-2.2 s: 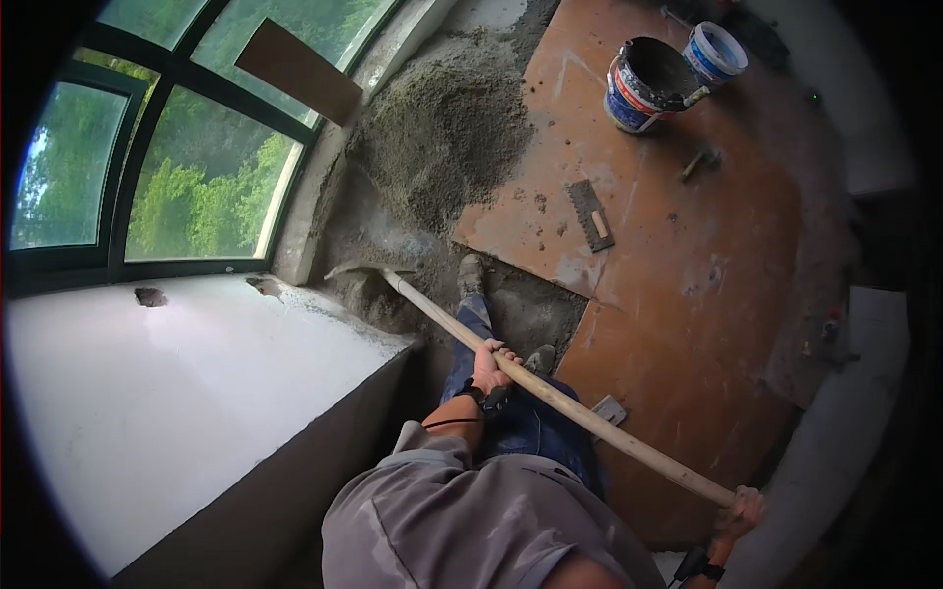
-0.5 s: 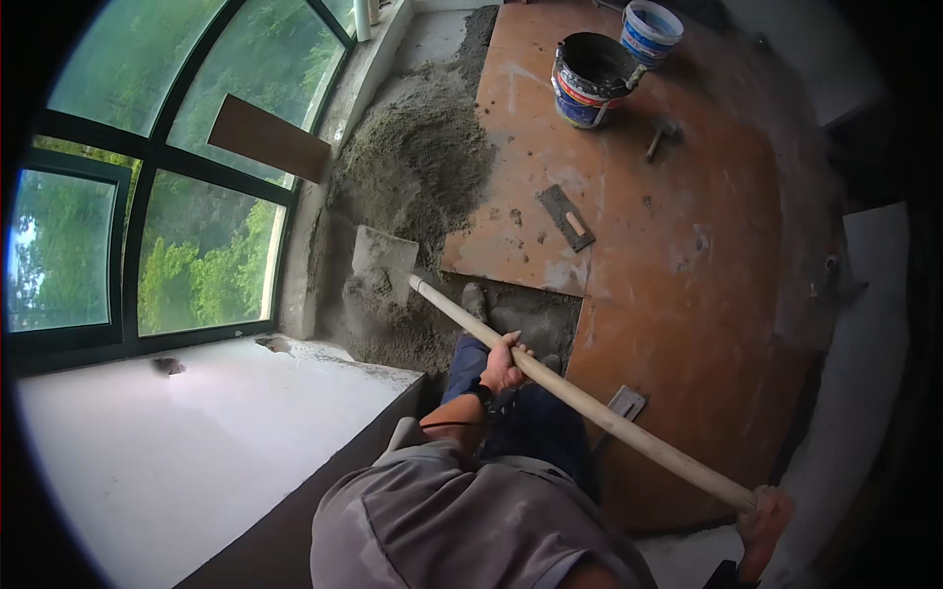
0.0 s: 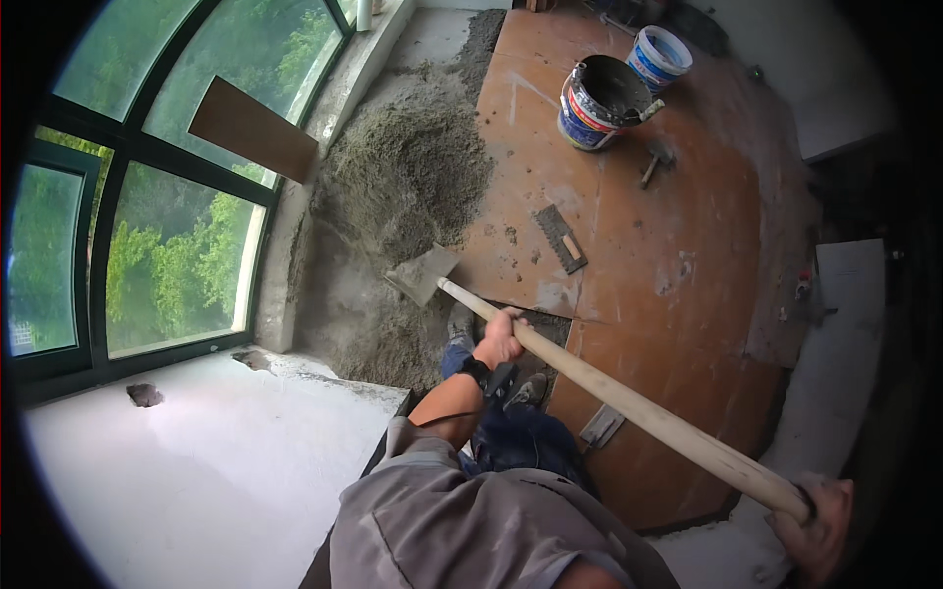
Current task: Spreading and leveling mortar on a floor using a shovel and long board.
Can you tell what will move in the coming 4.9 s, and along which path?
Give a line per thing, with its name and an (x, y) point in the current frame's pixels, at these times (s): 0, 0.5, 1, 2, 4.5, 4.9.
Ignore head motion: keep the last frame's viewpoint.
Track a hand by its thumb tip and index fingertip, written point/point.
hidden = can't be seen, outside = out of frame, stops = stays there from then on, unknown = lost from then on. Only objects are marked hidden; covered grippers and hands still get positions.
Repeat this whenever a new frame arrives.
long wooden-handled shovel: (567, 365) (491, 377) (478, 341) (536, 420) (572, 390) (610, 280)
left hand: (516, 315)/(515, 318) (483, 336)/(481, 342) (446, 287)/(444, 290) (498, 377)/(497, 383) (535, 344)/(530, 351) (603, 247)/(599, 254)
right hand: (785, 513)/(797, 489) (663, 558)/(651, 574) (627, 496)/(635, 505) (735, 500)/(738, 497) (703, 547)/(713, 541) unknown

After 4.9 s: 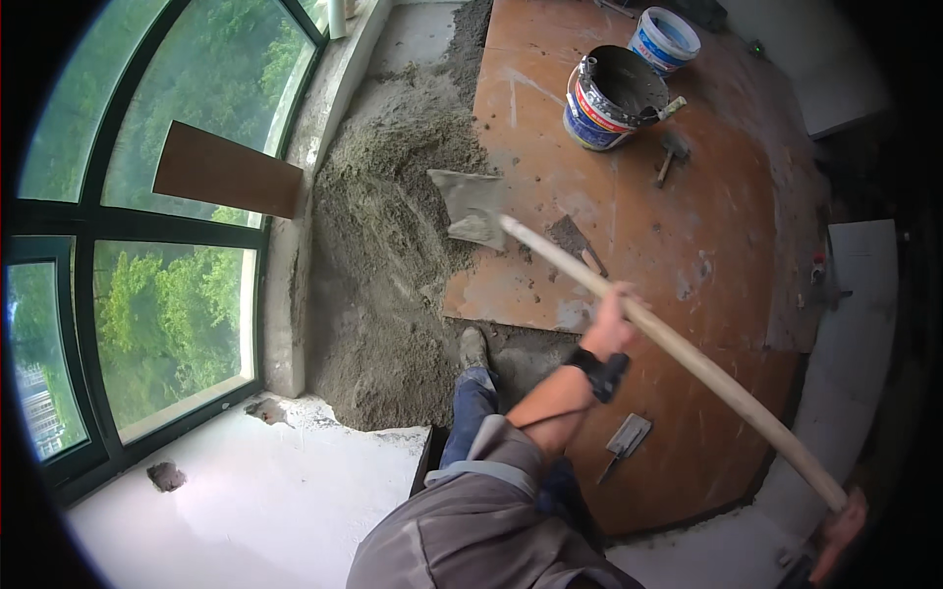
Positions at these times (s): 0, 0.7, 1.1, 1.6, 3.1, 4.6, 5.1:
long wooden-handled shovel: (648, 324) (574, 431) (617, 453) (657, 375) (532, 508) (468, 389) (513, 409)
left hand: (640, 288)/(636, 294) (475, 371)/(474, 381) (564, 392)/(560, 400) (642, 344)/(640, 346) (514, 461)/(511, 464) (439, 325)/(440, 327) (495, 369)/(493, 374)

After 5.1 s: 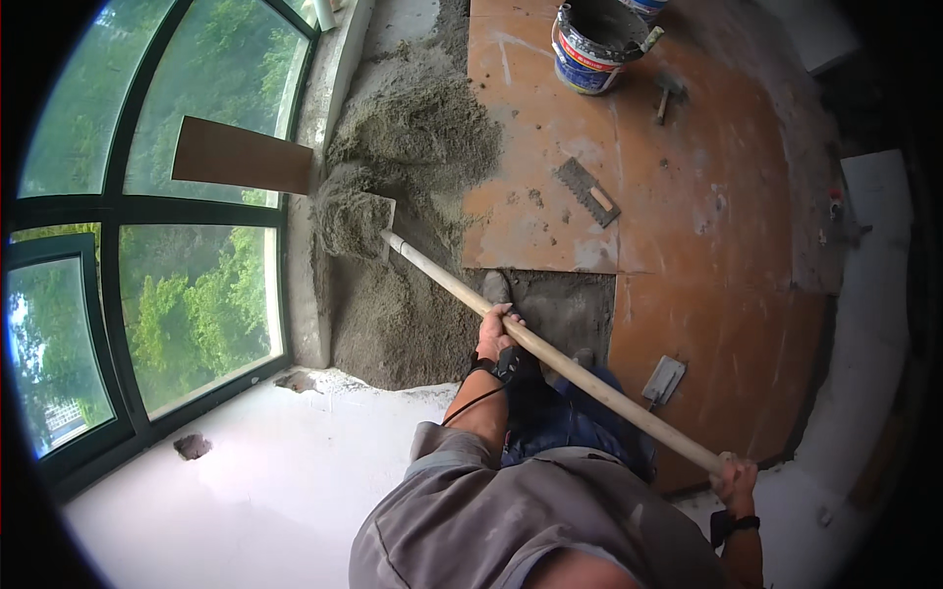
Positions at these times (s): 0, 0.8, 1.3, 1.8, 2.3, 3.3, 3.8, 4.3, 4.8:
long wooden-handled shovel: (530, 342) (596, 339) (515, 254) (568, 389) (590, 445) (581, 378) (548, 361) (476, 293) (479, 289)
left hand: (508, 305)/(507, 310) (563, 297)/(562, 302) (467, 237)/(469, 242) (513, 348)/(517, 359) (525, 356)/(522, 361) (532, 285)/(532, 286) (522, 300)/(521, 308) (460, 255)/(460, 258) (484, 272)/(485, 276)
right hand: (716, 478)/(724, 465) (805, 461)/(812, 449) (744, 296)/(745, 267) (802, 419)/(803, 424) (730, 560)/(747, 540) unknown

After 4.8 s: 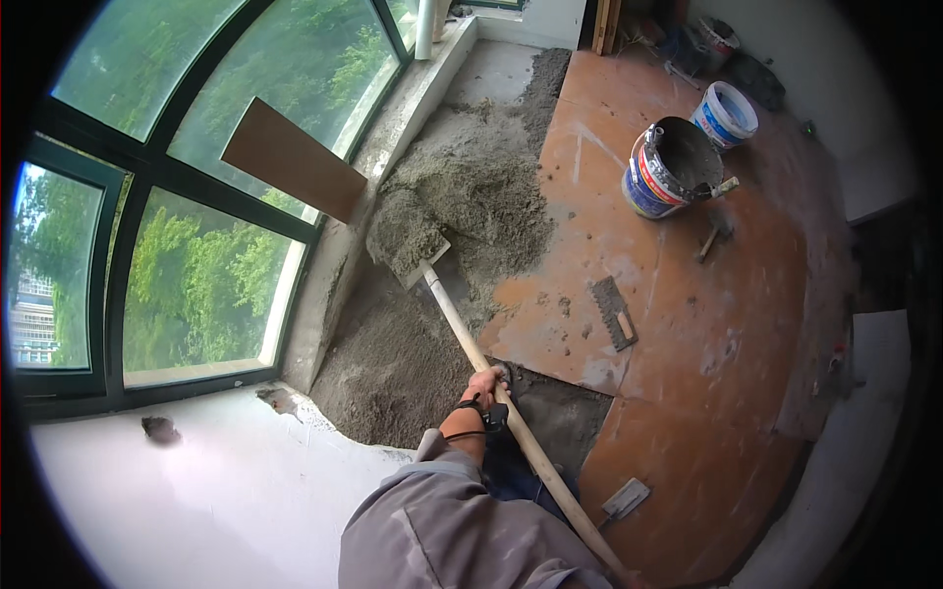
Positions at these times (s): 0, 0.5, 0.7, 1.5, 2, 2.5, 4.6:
long wooden-handled shovel: (494, 390) (538, 515) (558, 532) (556, 357) (597, 442) (681, 427) (599, 84)
left hand: (502, 372)/(500, 376) (520, 468)/(518, 474) (533, 479)/(530, 485) (512, 313)/(512, 318) (526, 386)/(527, 393) (527, 380)/(532, 390) (568, 99)/(573, 103)
right hand: (630, 584)/(637, 580) outside outside (721, 475)/(731, 459) (787, 503)/(791, 501) (864, 393)/(866, 399) outside

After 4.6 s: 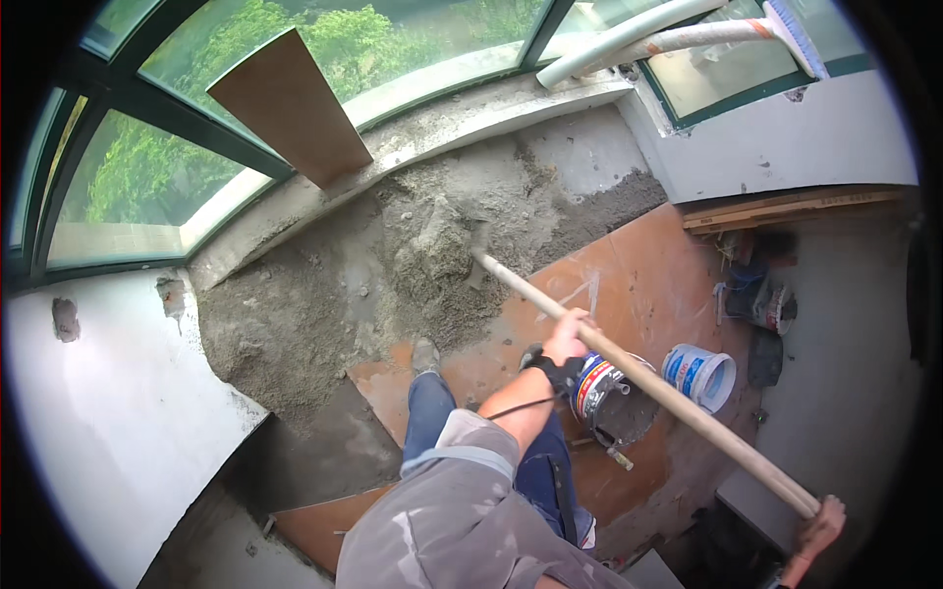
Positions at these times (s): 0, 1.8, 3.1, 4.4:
long wooden-handled shovel: (619, 358) (572, 432) (726, 383) (684, 252)
left hand: (591, 312)/(591, 319) (559, 402)/(556, 404) (600, 310)/(602, 325) (653, 232)/(654, 237)
right hand: (811, 500)/(820, 493) (727, 538)/(734, 534) (849, 414)/(850, 421) (857, 272)/(859, 270)

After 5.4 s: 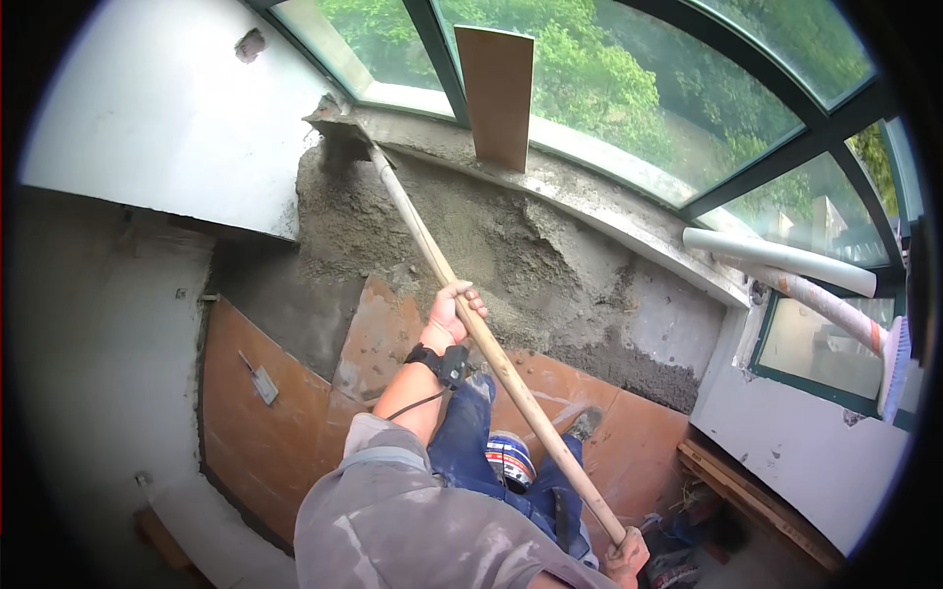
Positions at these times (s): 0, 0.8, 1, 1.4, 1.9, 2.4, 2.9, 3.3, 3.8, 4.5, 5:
long wooden-handled shovel: (474, 324) (650, 424) (608, 377) (520, 393) (447, 352) (568, 432) (649, 386) (555, 342) (517, 376) (484, 408) (563, 432)
left hand: (468, 282)/(464, 290) (669, 423)/(666, 427) (597, 352)/(596, 357) (517, 367)/(513, 370) (401, 298)/(384, 301) (548, 395)/(546, 399) (639, 362)/(639, 369) (545, 323)/(546, 329) (509, 355)/(508, 359) (470, 377)/(452, 375) (558, 404)/(549, 406)
right hand: (615, 542)/(625, 537) (796, 585)/(806, 572) (776, 513)/(782, 501) (649, 548)/(654, 547) (609, 486)/(621, 480) (704, 550)/(710, 550) (831, 515)/(837, 506) (758, 460)/(766, 454) (673, 515)/(680, 511) (639, 547)/(649, 539) (681, 582)/(689, 578)

